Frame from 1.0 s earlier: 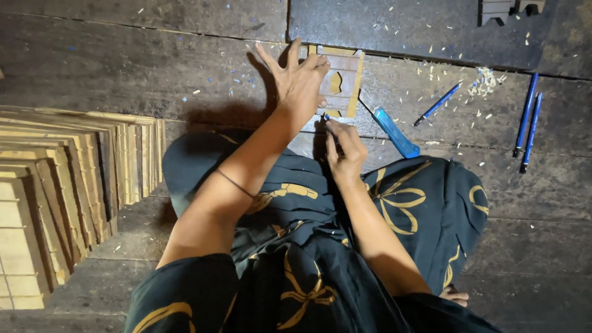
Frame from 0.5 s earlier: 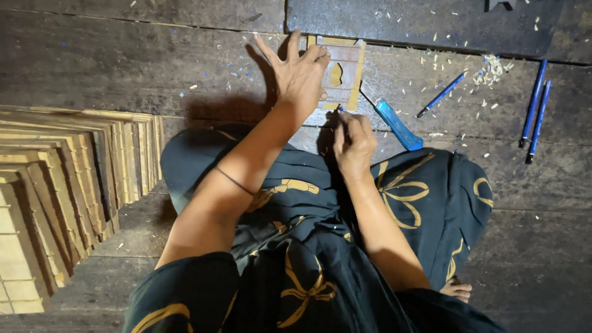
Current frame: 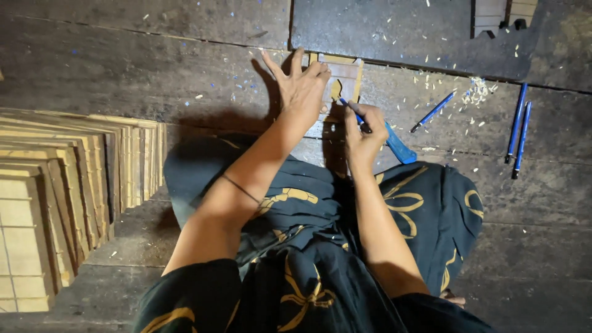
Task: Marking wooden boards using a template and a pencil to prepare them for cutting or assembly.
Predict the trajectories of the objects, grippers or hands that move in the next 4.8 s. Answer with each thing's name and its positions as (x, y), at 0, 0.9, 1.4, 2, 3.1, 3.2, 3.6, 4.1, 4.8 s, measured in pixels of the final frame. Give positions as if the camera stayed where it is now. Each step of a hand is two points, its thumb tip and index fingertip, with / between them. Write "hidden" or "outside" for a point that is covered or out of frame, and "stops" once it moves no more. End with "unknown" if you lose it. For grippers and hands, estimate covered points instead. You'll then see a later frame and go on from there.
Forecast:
blue pencil: (354, 112) (349, 104) (350, 107) (350, 93) (341, 91) (342, 90) hidden hidden hidden
right hand: (349, 113)/(350, 107) (342, 104)/(343, 97) (344, 107)/(344, 99) (348, 96)/(347, 92) (328, 106)/(333, 94) (330, 104)/(333, 97) (323, 89)/(329, 83) (320, 97)/(326, 94) (343, 83)/(346, 78)

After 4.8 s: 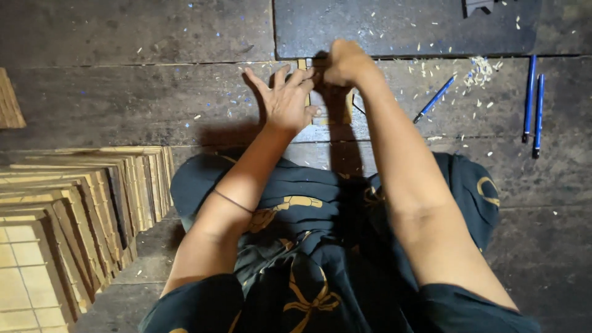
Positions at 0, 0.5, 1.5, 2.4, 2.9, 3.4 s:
blue pencil: hidden (349, 82) (333, 58) (337, 78) (339, 89) (375, 96)
brown template with cutout: (329, 93) (329, 93) (329, 93) (329, 93) (337, 87) (372, 95)
left hand: (314, 107)/(312, 80) (313, 107)/(314, 76) (314, 105)/(314, 74) (315, 103)/(315, 71) (310, 85)/(311, 61) (342, 85)/(304, 38)
right hand: (334, 81)/(337, 76) (340, 83)/(342, 82) (327, 55)/(331, 53) (344, 63)/(338, 54) (339, 118)/(339, 103) (363, 130)/(374, 107)

